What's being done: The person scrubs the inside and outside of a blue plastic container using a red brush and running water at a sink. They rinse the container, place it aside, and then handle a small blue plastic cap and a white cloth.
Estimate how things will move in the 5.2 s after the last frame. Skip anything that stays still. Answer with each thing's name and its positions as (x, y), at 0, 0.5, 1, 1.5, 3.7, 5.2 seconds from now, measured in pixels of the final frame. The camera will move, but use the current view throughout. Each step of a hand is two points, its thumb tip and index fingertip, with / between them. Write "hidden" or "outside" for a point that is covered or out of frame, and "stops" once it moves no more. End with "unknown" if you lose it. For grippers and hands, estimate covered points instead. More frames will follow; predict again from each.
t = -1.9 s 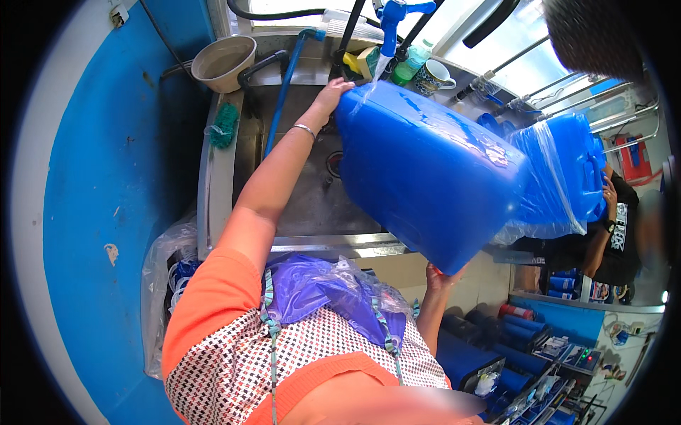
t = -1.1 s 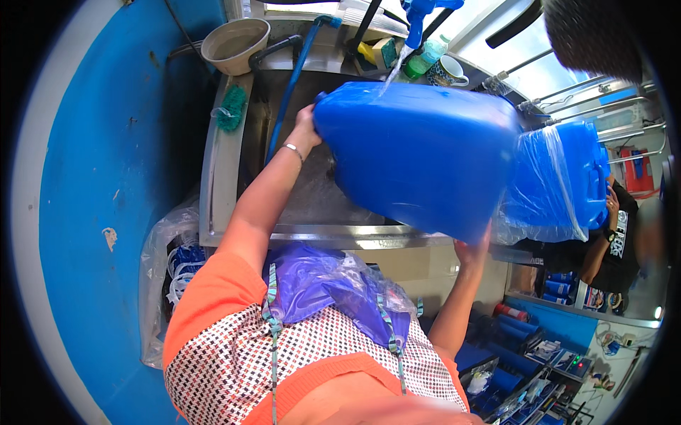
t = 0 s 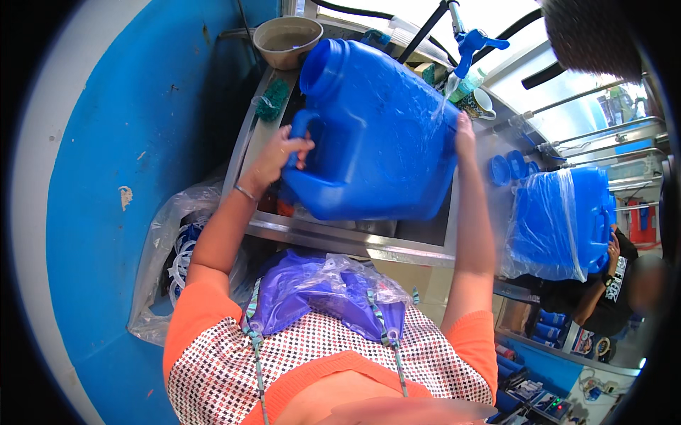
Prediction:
blue plastic water container: (375, 138) (375, 161) (387, 165) (440, 200) (542, 234) (540, 236)
left hand: (313, 142)/(307, 141) (367, 211)/(372, 189) (401, 256)/(406, 219) (476, 87)/(484, 66) (511, 274)/(527, 246) (403, 342)/(409, 337)
right hand: (460, 114)/(456, 113) (388, 194)/(406, 177) (414, 223)/(413, 210) (442, 264)/(441, 268) (406, 325)/(412, 321) (369, 360)/(372, 357)

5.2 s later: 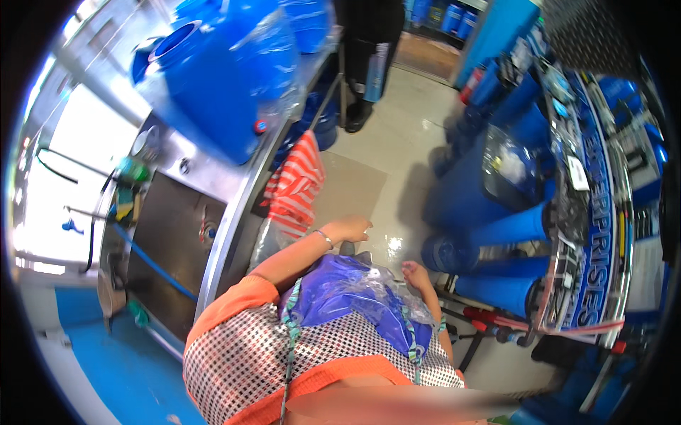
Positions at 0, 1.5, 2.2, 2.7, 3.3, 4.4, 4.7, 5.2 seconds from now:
small blue printed plastic seal: hidden hidden (520, 131) (520, 166) (325, 199) (254, 211) (272, 135) (270, 130)
left hand: (364, 241)/(366, 229) (505, 158)/(506, 154) (507, 139)/(509, 132) (502, 178)/(511, 158) (329, 199)/(327, 196) (257, 210)/(257, 208) (257, 209)/(255, 206) (262, 210)/(263, 206)
right hand: (399, 271)/(401, 265) (475, 210)/(477, 204) (488, 203)/(488, 197) (508, 171)/(508, 171) (345, 184)/(344, 181) (268, 199)/(269, 197) (286, 129)/(290, 129) (280, 127)/(280, 123)

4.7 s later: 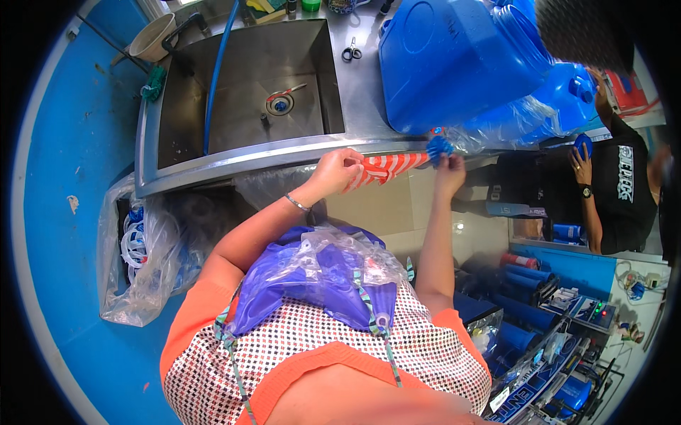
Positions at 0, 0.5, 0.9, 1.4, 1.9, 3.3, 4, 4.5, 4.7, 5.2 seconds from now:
small blue printed plastic seal: (438, 149) (436, 137) (437, 136) hidden hidden (438, 132) stops
left hand: (358, 167)/(358, 161) (358, 171)/(362, 168) (348, 170)/(352, 166) (298, 194)/(300, 187) (224, 274)/(223, 264) (228, 294)/(225, 277) (257, 254)/(259, 236) (364, 152)/(355, 111) (390, 133)/(376, 91) (360, 147)/(361, 132)
right hand: (442, 151)/(442, 154) (436, 137)/(439, 135) (430, 138)/(443, 141) (320, 200)/(312, 187) (244, 261)/(231, 251) (251, 298)/(238, 280) (357, 207)/(362, 179) (560, 93)/(574, 82) (570, 74)/(584, 68) (460, 137)/(465, 127)

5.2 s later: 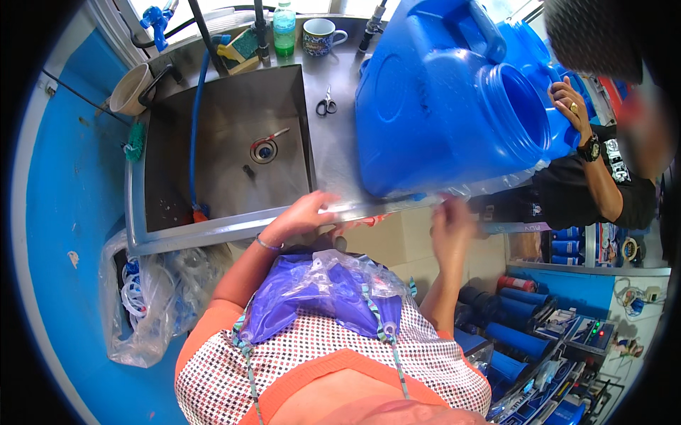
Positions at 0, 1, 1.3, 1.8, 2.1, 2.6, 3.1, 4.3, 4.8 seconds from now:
blue plastic water container: (445, 106) (445, 106) (445, 106) (445, 106) (445, 106) (445, 106) (418, 100) (467, 132) (507, 130)
small blue printed plastic seal: (416, 194) (416, 194) (416, 194) (422, 193) (405, 209) (295, 214) (268, 184) hidden (396, 188)
left hand: (335, 216)/(337, 198) (303, 220)/(312, 205) (320, 223)/(329, 208) (324, 224)/(331, 209) (320, 225)/(326, 209) (299, 209)/(296, 204) (277, 189)/(276, 179) (383, 210)/(385, 147) (402, 205)/(416, 178)
right hand: (435, 209)/(441, 196) (477, 139)/(535, 117) (480, 136)/(533, 113) (422, 189)/(437, 176) (409, 208)/(414, 204) (382, 195)/(387, 176) (433, 96)/(479, 43) (520, 91)/(531, 71) (562, 113)/(565, 90)

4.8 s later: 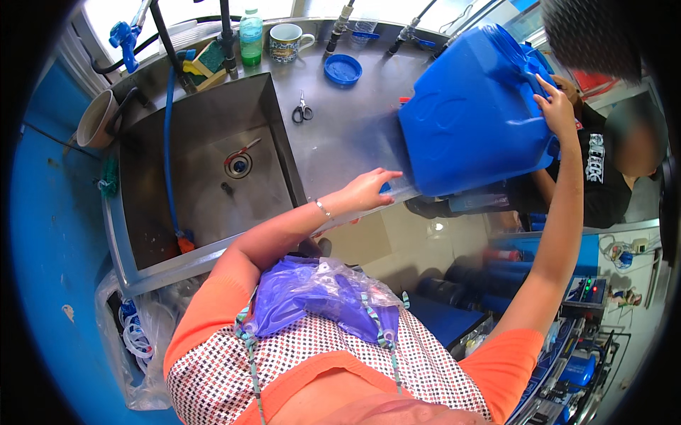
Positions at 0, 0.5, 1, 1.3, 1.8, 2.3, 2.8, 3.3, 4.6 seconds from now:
blue plastic water container: (479, 115) (482, 102) (491, 104) (491, 104) (491, 104) (491, 104) (471, 97) (467, 93) (467, 93)
small blue printed plastic seal: (384, 187) (308, 194) (294, 179) (272, 195) (277, 188) (280, 177) (289, 184) (262, 197) (224, 193)
left hand: (390, 202)/(399, 173) (320, 201)/(324, 183) (303, 184)/(302, 169) (284, 193)/(279, 182) (288, 187)/(284, 175) (290, 179)/(289, 166) (299, 189)/(302, 172) (276, 200)/(277, 183) (237, 202)/(229, 170)
right hand: (534, 96)/(535, 75) (536, 79)/(537, 58) (407, 43)/(414, 47) (416, 40)/(417, 43) (414, 39)/(423, 42) (468, 51)/(463, 38) (519, 77)/(530, 63) (424, 41)/(421, 27) (240, 185)/(235, 180)

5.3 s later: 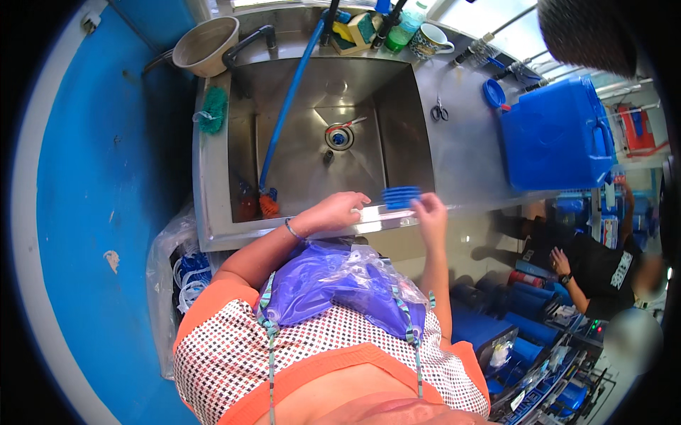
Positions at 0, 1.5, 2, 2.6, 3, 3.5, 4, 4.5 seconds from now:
small blue printed plastic seal: (401, 198) (476, 351) (453, 366) (446, 379) (450, 371) (486, 359) (478, 360) hidden
left hand: (355, 216)/(367, 197) (463, 320)/(468, 317) (478, 354)/(493, 359) (489, 346)/(495, 355) (494, 350)/(496, 357) (498, 349)/(497, 357) (496, 344)/(499, 349) (497, 356)/(495, 356)
right hand: (412, 201)/(415, 202) (474, 356)/(475, 356) (455, 370)/(454, 369) (447, 381)/(449, 381) (450, 374)/(452, 373) (490, 355)/(486, 363) (484, 355)/(476, 364) (483, 351)/(482, 358)

